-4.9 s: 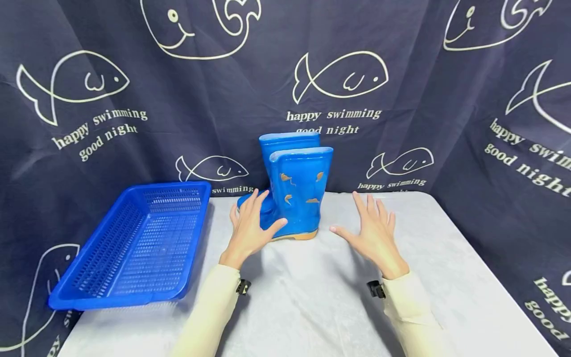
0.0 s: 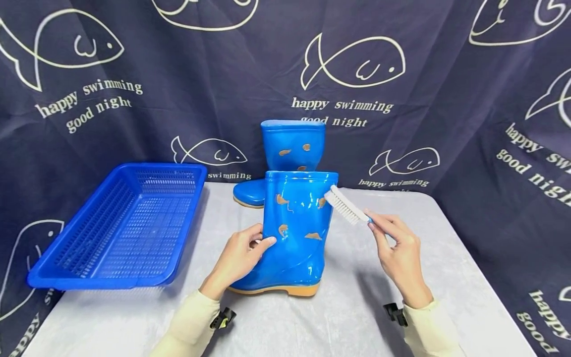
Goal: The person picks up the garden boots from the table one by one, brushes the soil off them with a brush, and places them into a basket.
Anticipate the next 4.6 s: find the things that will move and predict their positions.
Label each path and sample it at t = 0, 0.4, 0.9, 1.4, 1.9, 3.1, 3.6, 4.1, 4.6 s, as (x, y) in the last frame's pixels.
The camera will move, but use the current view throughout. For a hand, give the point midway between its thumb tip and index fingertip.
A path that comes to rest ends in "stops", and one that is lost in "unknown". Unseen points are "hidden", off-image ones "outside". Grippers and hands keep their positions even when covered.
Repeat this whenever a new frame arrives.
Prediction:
white and blue scrub brush: (361, 215) (347, 219) (341, 213) (322, 226) (323, 233) (323, 233) (322, 234) stops
left hand: (278, 240) (278, 239) (283, 231) (282, 222) stops
right hand: (374, 219) (361, 221) (356, 217) (336, 228) (338, 235) stops

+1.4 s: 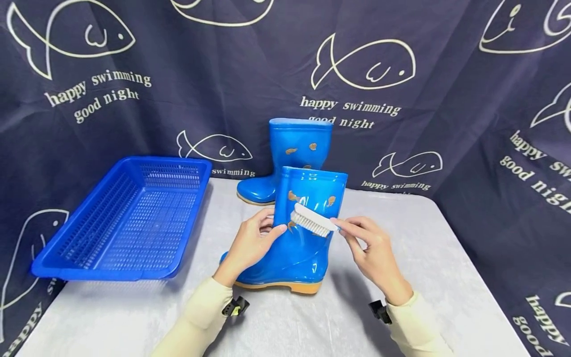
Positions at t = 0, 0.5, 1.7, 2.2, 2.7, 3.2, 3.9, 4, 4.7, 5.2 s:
white and blue scrub brush: (329, 225) (330, 232) (330, 232) (328, 233) (327, 234) (325, 234) (324, 241) (324, 246) (330, 244) (330, 211)
right hand: (344, 228) (345, 234) (345, 233) (344, 233) (344, 236) (343, 235) (341, 242) (341, 246) (346, 247) (347, 215)

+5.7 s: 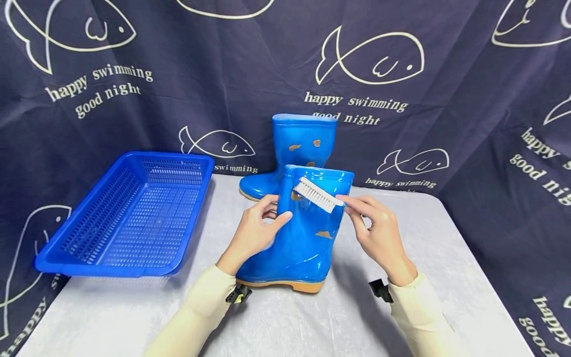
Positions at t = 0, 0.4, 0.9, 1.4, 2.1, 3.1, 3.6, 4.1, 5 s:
white and blue scrub brush: (332, 200) (331, 207) (330, 198) (333, 196) (331, 196) (337, 203) (336, 206) (329, 204) (348, 212)
right hand: (349, 204) (349, 209) (347, 201) (350, 201) (347, 199) (354, 204) (353, 205) (349, 202) (366, 213)

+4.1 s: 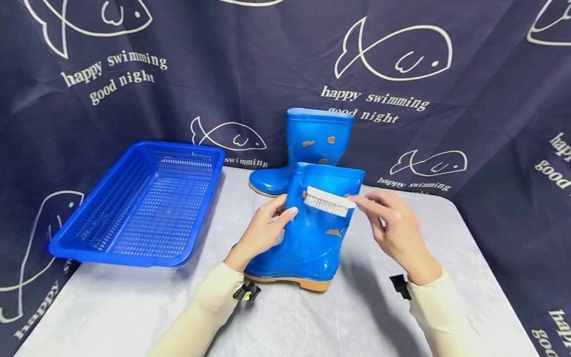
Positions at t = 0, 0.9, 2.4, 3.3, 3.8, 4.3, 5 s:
white and blue scrub brush: (344, 203) (364, 212) (378, 244) (369, 252) (368, 238) (374, 235) (367, 246)
right hand: (366, 203) (383, 215) (396, 252) (387, 254) (384, 244) (391, 240) (382, 248)

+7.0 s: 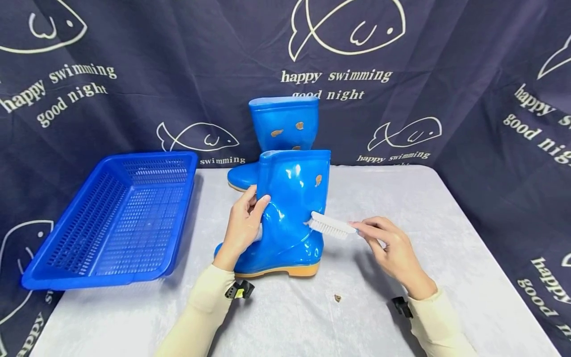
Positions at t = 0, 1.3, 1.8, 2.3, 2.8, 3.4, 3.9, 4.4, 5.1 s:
white and blue scrub brush: (347, 228) (341, 258) (346, 244) (354, 260) (360, 237) (359, 192) (364, 191) (363, 192) (359, 187)
right hand: (364, 230) (358, 255) (363, 245) (371, 259) (378, 238) (376, 197) (380, 198) (380, 197) (378, 192)

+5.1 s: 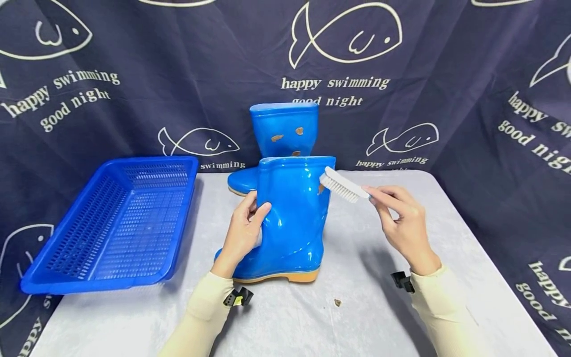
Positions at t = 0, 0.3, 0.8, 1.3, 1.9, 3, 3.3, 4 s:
blue rubber garden boot: (291, 223) (292, 226) (297, 230) (296, 230) (295, 228) (294, 227) (293, 226) (288, 211)
white and blue scrub brush: (358, 190) (357, 192) (365, 198) (364, 202) (366, 204) (367, 225) (373, 239) (379, 257)
left hand: (275, 200) (279, 195) (306, 167) (304, 170) (300, 165) (294, 161) stops
right hand: (376, 196) (375, 197) (383, 204) (382, 208) (383, 210) (385, 228) (394, 242) (400, 261)

